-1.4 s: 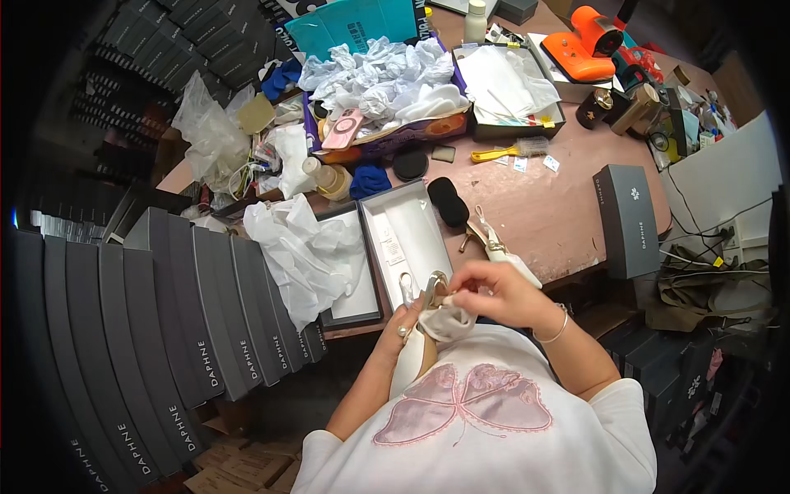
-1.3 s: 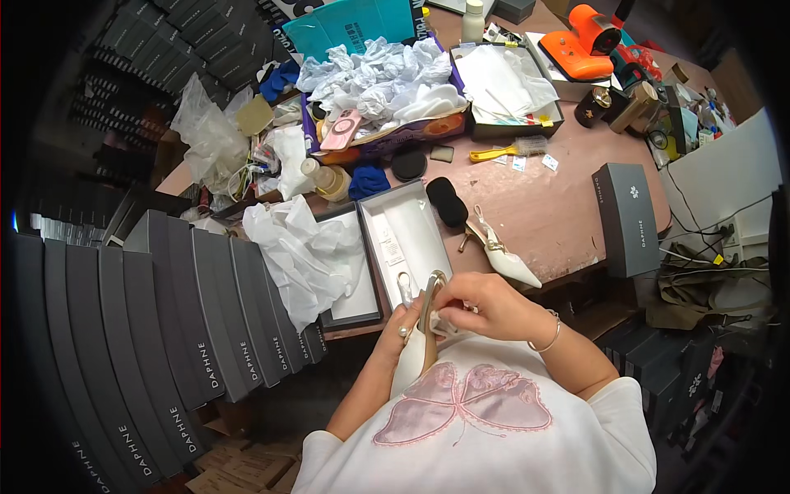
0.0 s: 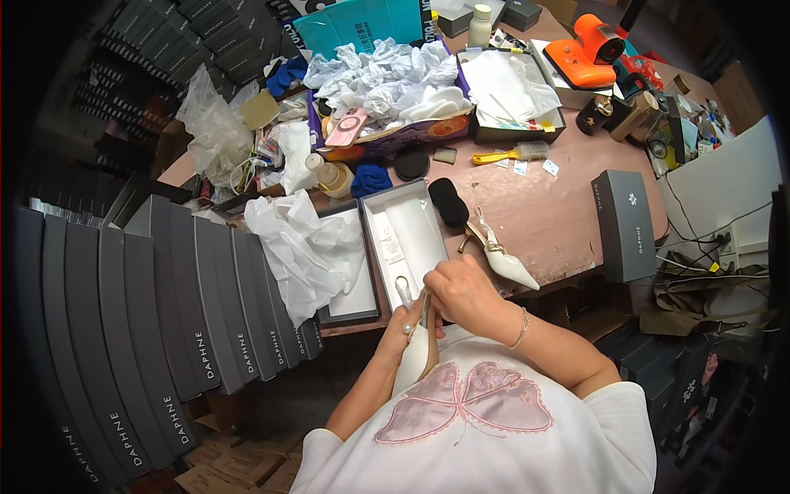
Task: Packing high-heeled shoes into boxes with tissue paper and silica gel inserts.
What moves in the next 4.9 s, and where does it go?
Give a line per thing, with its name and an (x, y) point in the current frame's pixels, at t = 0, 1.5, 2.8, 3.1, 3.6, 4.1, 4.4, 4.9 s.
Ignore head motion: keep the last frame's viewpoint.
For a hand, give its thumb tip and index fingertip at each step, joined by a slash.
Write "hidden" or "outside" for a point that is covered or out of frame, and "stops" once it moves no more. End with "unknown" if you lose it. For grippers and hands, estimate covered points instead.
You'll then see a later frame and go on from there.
white slingback high-heeled shoe: (418, 340) (392, 318) (415, 323) (417, 320) (425, 306) (357, 261) (331, 269) (331, 269)
white slingback high-heeled shoe: (500, 254) (500, 254) (500, 254) (500, 254) (500, 254) (493, 247) (483, 269) (441, 294)
small off-white wiping cloth: (447, 324) (470, 281) (482, 263) (466, 285) (490, 233) (517, 206) stops
left hand: (420, 294)/(438, 312) (374, 306)/(388, 275) (414, 315)/(416, 283) (422, 316)/(415, 279) (433, 324)/(415, 278) (357, 277)/(351, 257) (397, 278)/(378, 246) (440, 291)/(432, 276)
right hand: (435, 299)/(434, 293) (461, 264)/(459, 254) (467, 251)/(471, 246) (453, 251)/(457, 242) (503, 203)/(506, 201) (494, 274)/(504, 244) (490, 301)/(488, 270) (461, 325)/(448, 281)

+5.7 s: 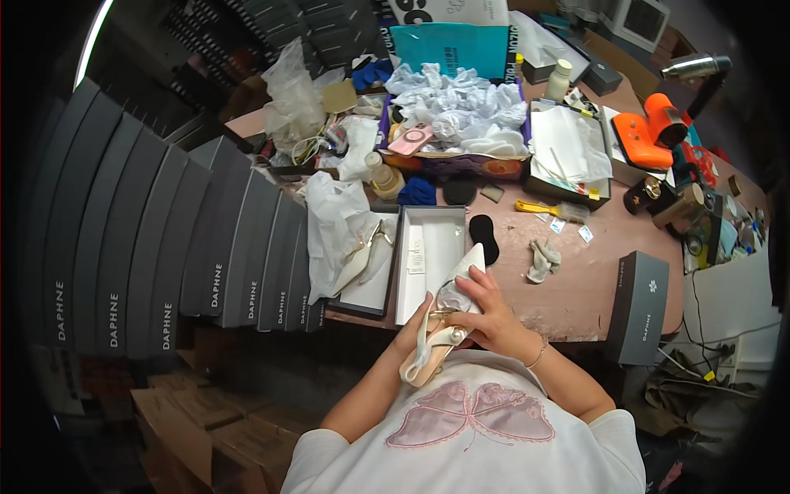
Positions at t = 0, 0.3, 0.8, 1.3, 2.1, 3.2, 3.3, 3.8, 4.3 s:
white slingback high-heeled shoe: (444, 316) (436, 307) (432, 277) (398, 270) (421, 279) (451, 281) (438, 275) (437, 279) (456, 285)
left hand: (426, 295)/(459, 300) (419, 299)/(450, 294) (418, 275)/(433, 269) (391, 252)/(431, 261) (431, 268)/(455, 263) (411, 255)/(422, 252) (406, 244)/(415, 238) (444, 252)/(446, 243) (475, 254)/(477, 253)
right hand: (463, 332)/(453, 313) (470, 333)/(472, 288) (437, 330)/(454, 287) (404, 344)/(406, 327) (411, 343)/(418, 334) (502, 319)/(490, 315) (515, 318)/(518, 297) (446, 312)/(460, 295) (450, 315)/(468, 325)

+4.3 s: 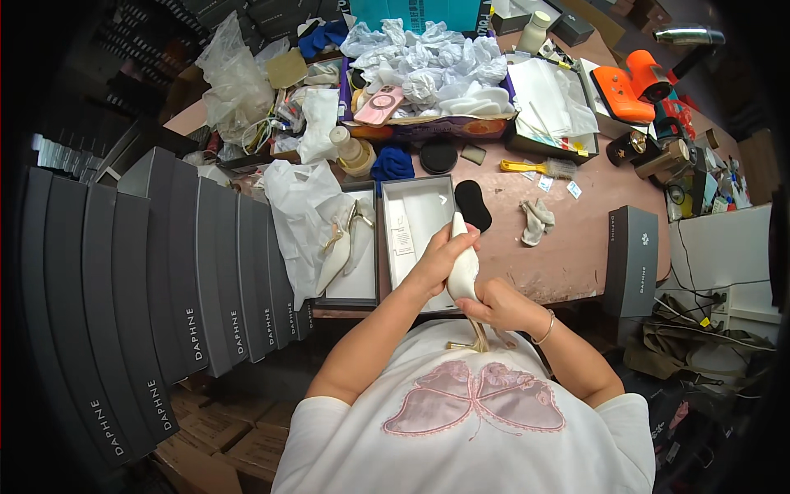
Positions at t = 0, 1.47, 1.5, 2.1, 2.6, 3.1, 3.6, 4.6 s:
white slingback high-heeled shoe: (337, 249) (418, 280) (416, 280) (427, 273) (418, 256) (412, 258) (413, 256) (430, 251)
white slingback high-heeled shoe: (464, 272) (525, 245) stops
small off-white wiping cloth: (536, 221) (536, 221) (536, 221) (536, 221) (536, 221) (536, 221) (536, 221) (522, 207)
left hand: (476, 230)/(475, 228) (396, 308)/(389, 267) (393, 304)/(383, 263) (362, 265)/(372, 266) (397, 251)/(427, 247) (414, 261)/(447, 245) (405, 259)/(451, 242) (441, 280)/(450, 273)
right hand: (460, 303)/(479, 309) (455, 253)/(447, 233) (457, 253)/(449, 237) (491, 251)/(473, 257) (447, 348)/(454, 323) (437, 334)/(434, 318) (435, 342)/(434, 328) (513, 204)/(520, 201)

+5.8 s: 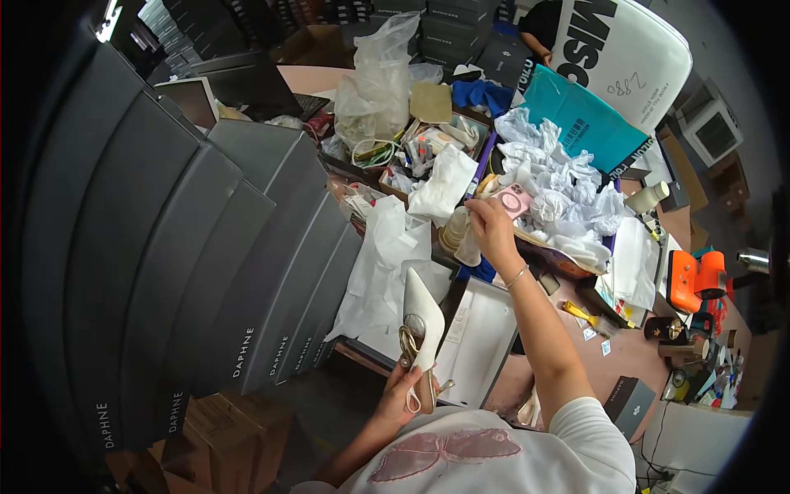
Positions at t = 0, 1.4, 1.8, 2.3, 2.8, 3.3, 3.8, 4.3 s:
white slingback high-heeled shoe: (421, 336) (418, 346) (438, 354) (494, 377) (505, 383) (510, 385) (498, 382) (501, 375)
small off-white wiping cloth: (469, 245) (444, 243) (493, 271) (536, 445) (540, 447) (544, 445) (510, 450) (532, 446)
left hand: (416, 367)/(428, 360) (402, 374)/(423, 374) (417, 371)/(440, 377) (473, 391)/(486, 402) (476, 388)/(495, 415) (483, 396)/(500, 412) (477, 388)/(494, 400) (474, 387)/(492, 404)
right hand: (473, 214)/(470, 204) (449, 241)/(451, 224) (479, 255)/(480, 248) (520, 435)/(519, 429) (488, 463)/(492, 455) (476, 447)/(479, 439) (478, 437)/(482, 432) (499, 427)/(505, 423)

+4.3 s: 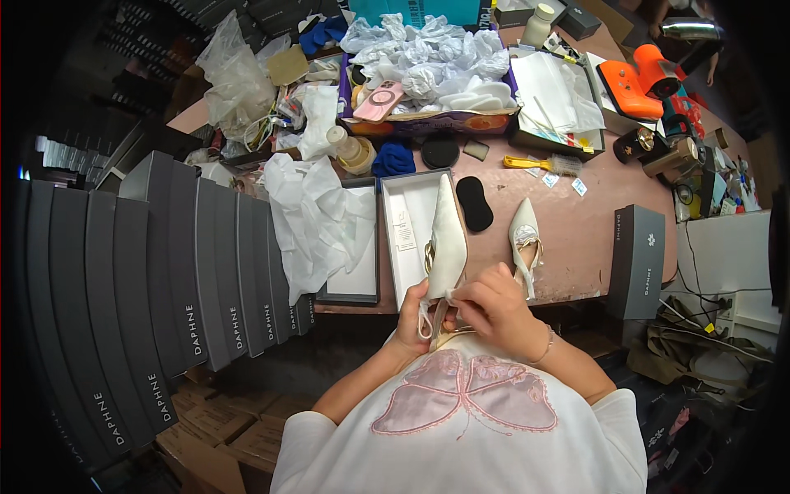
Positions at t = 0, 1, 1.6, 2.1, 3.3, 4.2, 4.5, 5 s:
white slingback high-heeled shoe: (444, 253) (419, 284) (419, 295) (427, 313) (430, 315) (427, 313) stops
small off-white wiping cloth: (467, 309) (469, 315) (482, 286) (457, 288) (456, 296) (451, 294) (450, 293) (459, 278)
left hand: (421, 278)/(454, 289) (406, 311)/(415, 249) (414, 258)/(439, 267) (430, 275)/(445, 292) (432, 276)/(448, 295) (437, 283)/(445, 291) (428, 275)/(443, 291) (423, 276)/(440, 291)
right hand: (460, 308)/(461, 300) (487, 278)/(464, 273) (479, 280)/(478, 266) (452, 268)/(444, 254) (454, 286)/(453, 277) (447, 283)/(444, 275) (448, 273)/(446, 264) (473, 245)/(473, 236)

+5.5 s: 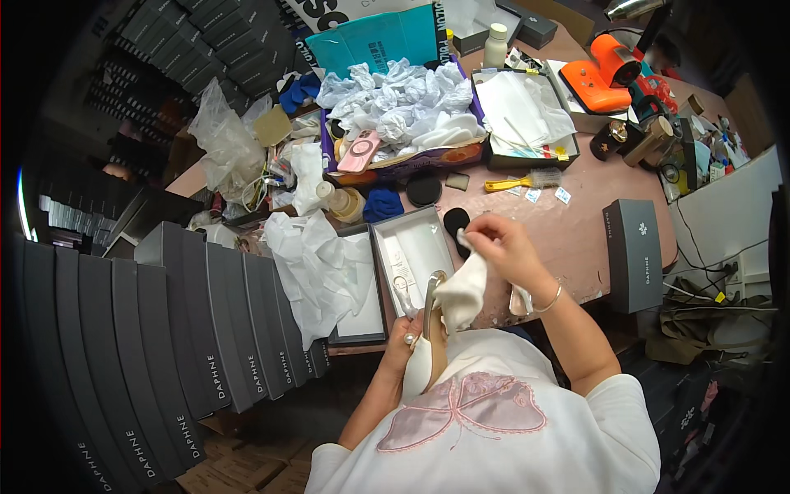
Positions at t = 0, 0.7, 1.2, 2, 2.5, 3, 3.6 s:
white slingback high-heeled shoe: (423, 343) (449, 339) (486, 290) (417, 349) (453, 323) (476, 359) (433, 409)
small off-white wiping cloth: (463, 289) (488, 216) stops
white translucent tissue shoe bag: (315, 277) (315, 277) (322, 244) (357, 345) (439, 326) (481, 377) (435, 407)
left hand: (417, 317)/(434, 318) (384, 297)/(386, 282) (323, 256)/(314, 264) (373, 370)/(372, 349) (474, 395)/(486, 383) (495, 442)/(502, 434) (435, 419)/(441, 412)
right hand: (469, 237)/(469, 232) (485, 352)/(443, 315) (517, 305)/(492, 287) (440, 335)/(421, 345) (486, 311)/(458, 307) (478, 361)/(461, 349) (550, 359)/(549, 353)

